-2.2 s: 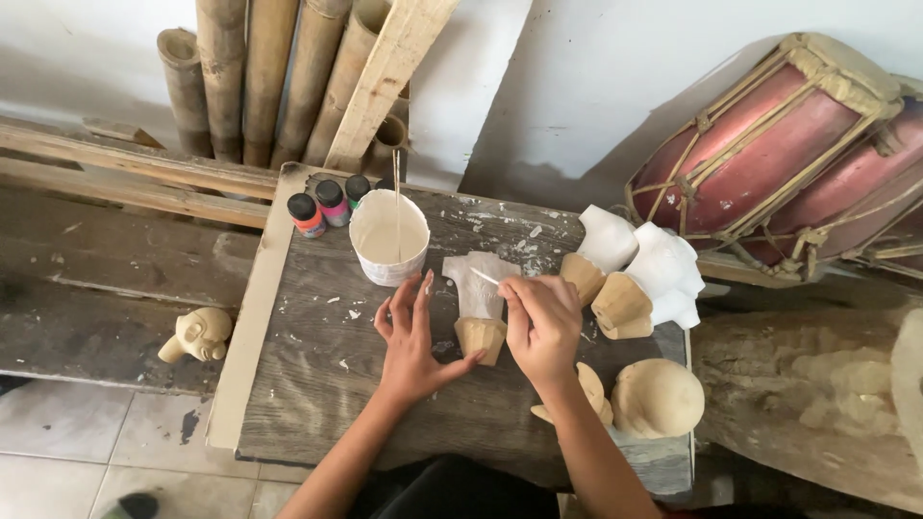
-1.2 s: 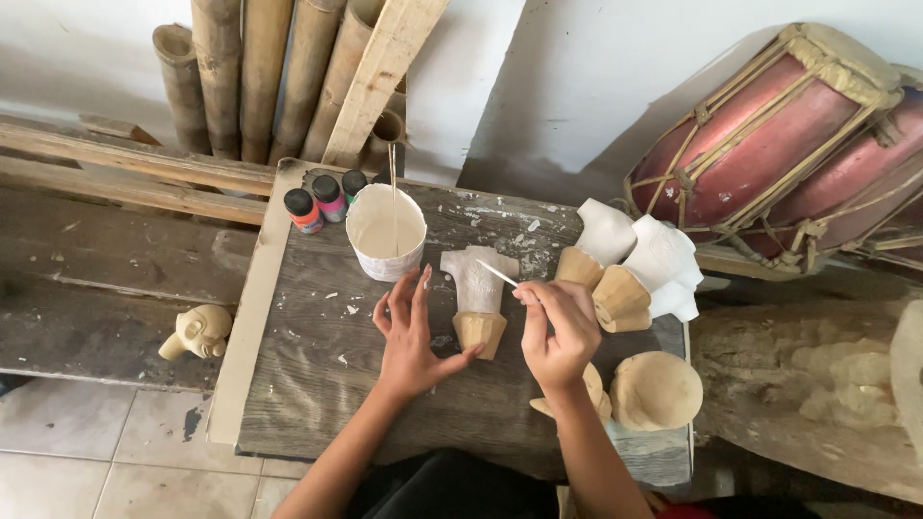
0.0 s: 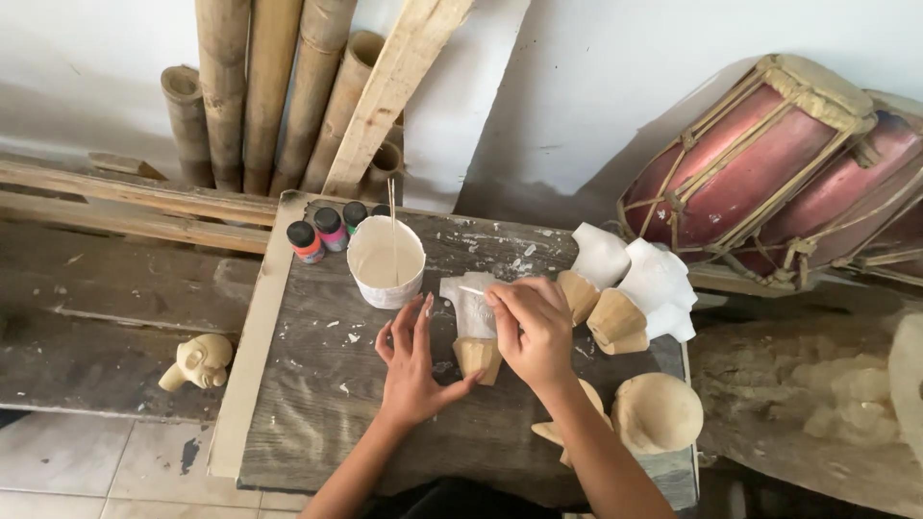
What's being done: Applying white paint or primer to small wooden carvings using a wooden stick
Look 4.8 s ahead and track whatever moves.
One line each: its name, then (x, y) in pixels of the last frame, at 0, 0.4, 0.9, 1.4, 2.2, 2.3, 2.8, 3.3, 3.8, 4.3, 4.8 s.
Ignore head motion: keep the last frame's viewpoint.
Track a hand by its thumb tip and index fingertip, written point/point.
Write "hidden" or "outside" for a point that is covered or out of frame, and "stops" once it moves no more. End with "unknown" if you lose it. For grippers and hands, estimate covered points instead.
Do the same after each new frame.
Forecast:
thin white-coated paintbrush: (476, 291) (478, 300) (496, 290) (515, 310) (530, 304) (530, 294) (535, 314) (534, 321) (531, 323) (522, 293) (513, 282)
right hand: (492, 289)/(487, 294) (496, 301)/(491, 302) (524, 293)/(513, 298) (551, 313)/(536, 322) (570, 314)/(555, 316) (566, 304)/(553, 303) (573, 324)/(558, 325) (570, 330)/(556, 332) (567, 330)/(552, 334) (554, 298)/(543, 301) (548, 283)/(537, 284)

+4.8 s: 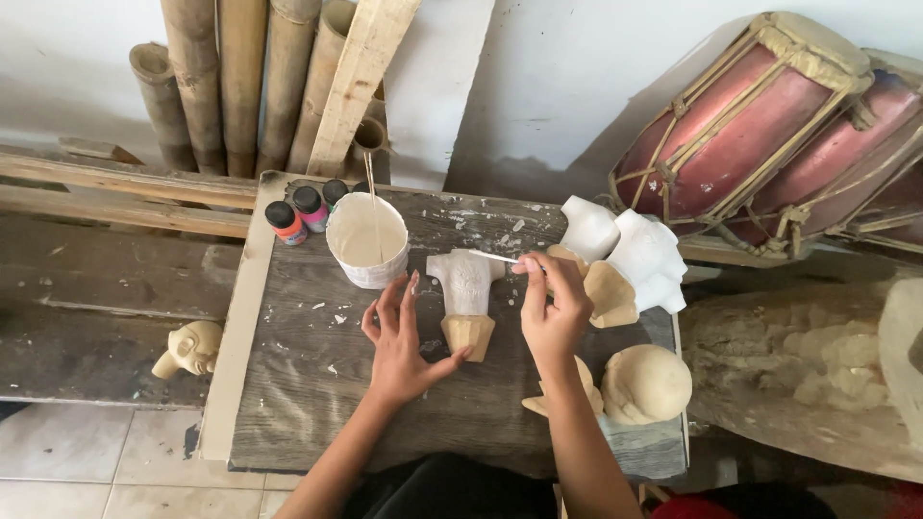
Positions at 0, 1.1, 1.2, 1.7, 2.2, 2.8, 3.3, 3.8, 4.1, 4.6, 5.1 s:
thin white-coated paintbrush: (498, 258) (484, 250) (475, 251) (478, 252) (494, 255) (501, 262) (510, 260) (505, 268) (460, 270) (457, 275) (449, 276)
right hand: (534, 257)/(522, 259) (510, 242)/(503, 246) (495, 243)/(489, 247) (502, 246)/(497, 249) (531, 251)/(521, 255) (534, 260)/(523, 262) (545, 257)/(532, 262) (543, 268)/(529, 271) (480, 269)/(474, 272) (475, 277)/(469, 279) (467, 277)/(461, 277)

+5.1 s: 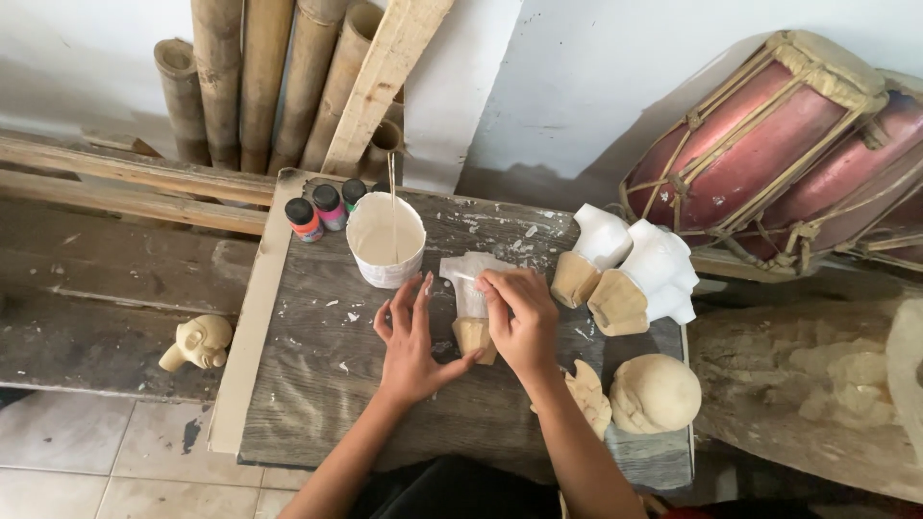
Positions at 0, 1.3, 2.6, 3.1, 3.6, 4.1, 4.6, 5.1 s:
thin white-coated paintbrush: (467, 278) (472, 284) (496, 308) (497, 289) (484, 276) (491, 274) (486, 275) (499, 275)
right hand: (485, 280)/(479, 280) (492, 280)/(485, 285) (521, 310)/(513, 313) (525, 296)/(515, 301) (504, 268)/(497, 272) (513, 271)/(506, 274) (507, 274)/(499, 278) (524, 276)/(514, 279)

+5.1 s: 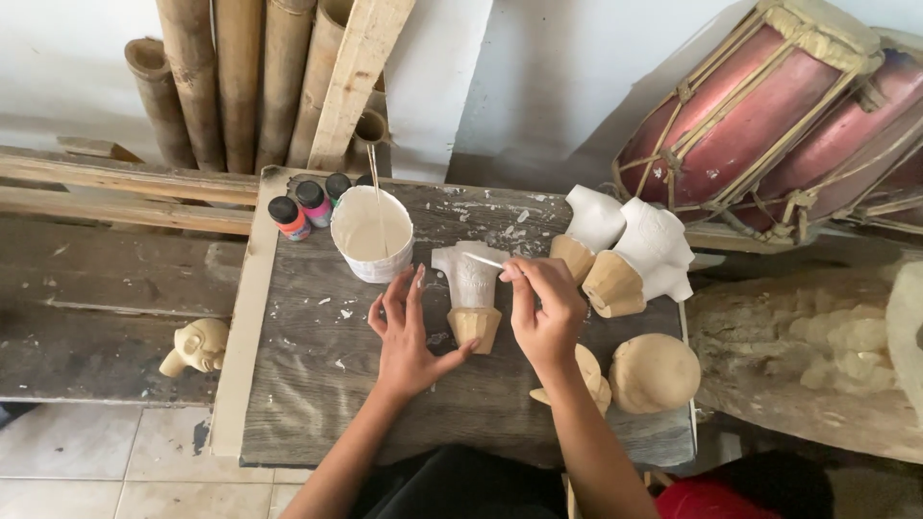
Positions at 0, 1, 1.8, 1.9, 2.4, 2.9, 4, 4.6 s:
thin white-coated paintbrush: (487, 262) (503, 265) (508, 271) (512, 277) (519, 273) (526, 273) (533, 276) (534, 266)
right hand: (514, 262)/(504, 266) (538, 275)/(526, 279) (546, 276)/(532, 279) (554, 280)/(541, 283) (559, 275)/(542, 280) (563, 275)/(549, 281) (567, 281)/(555, 282) (563, 274)/(552, 276)

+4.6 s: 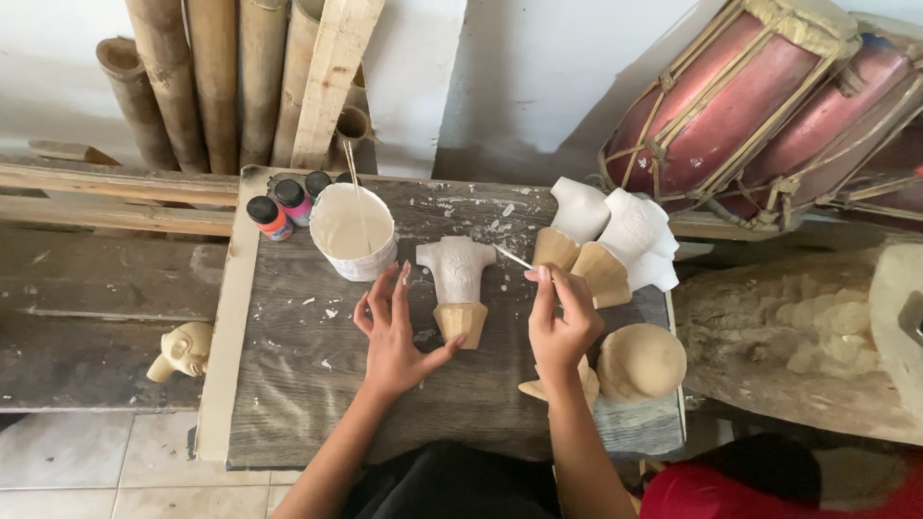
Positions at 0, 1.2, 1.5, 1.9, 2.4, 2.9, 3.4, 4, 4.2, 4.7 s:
thin white-coated paintbrush: (516, 259) (514, 279) (514, 271) (509, 280) (502, 279) (498, 281) (487, 281) (492, 275) (497, 252) (484, 310)
right hand: (545, 267)/(535, 270) (544, 283)/(533, 284) (538, 282)/(528, 283) (534, 287)/(523, 290) (528, 290)/(517, 294) (524, 292)/(513, 297) (515, 298)/(504, 301) (535, 264)/(523, 272) (537, 249)/(524, 255) (522, 316)/(511, 321)

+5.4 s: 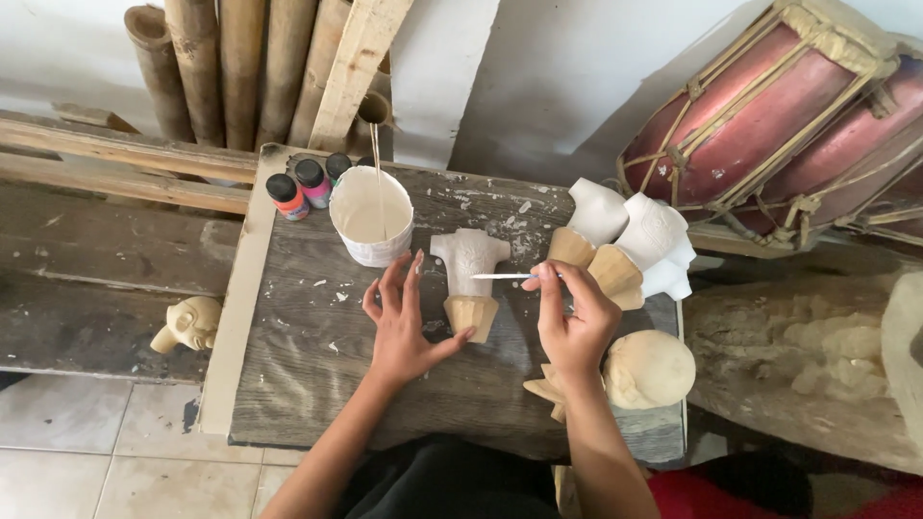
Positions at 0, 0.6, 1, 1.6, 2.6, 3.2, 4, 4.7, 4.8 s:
thin white-coated paintbrush: (505, 275) (377, 208) (375, 213) (428, 202) (503, 226) (511, 301) (500, 298) (504, 296) (504, 308)
right hand: (549, 265)/(536, 272) (376, 207)/(374, 209) (388, 196)/(382, 206) (486, 175)/(469, 190) (573, 215)/(556, 221) (555, 319)/(542, 316) (533, 315)/(521, 319) stops

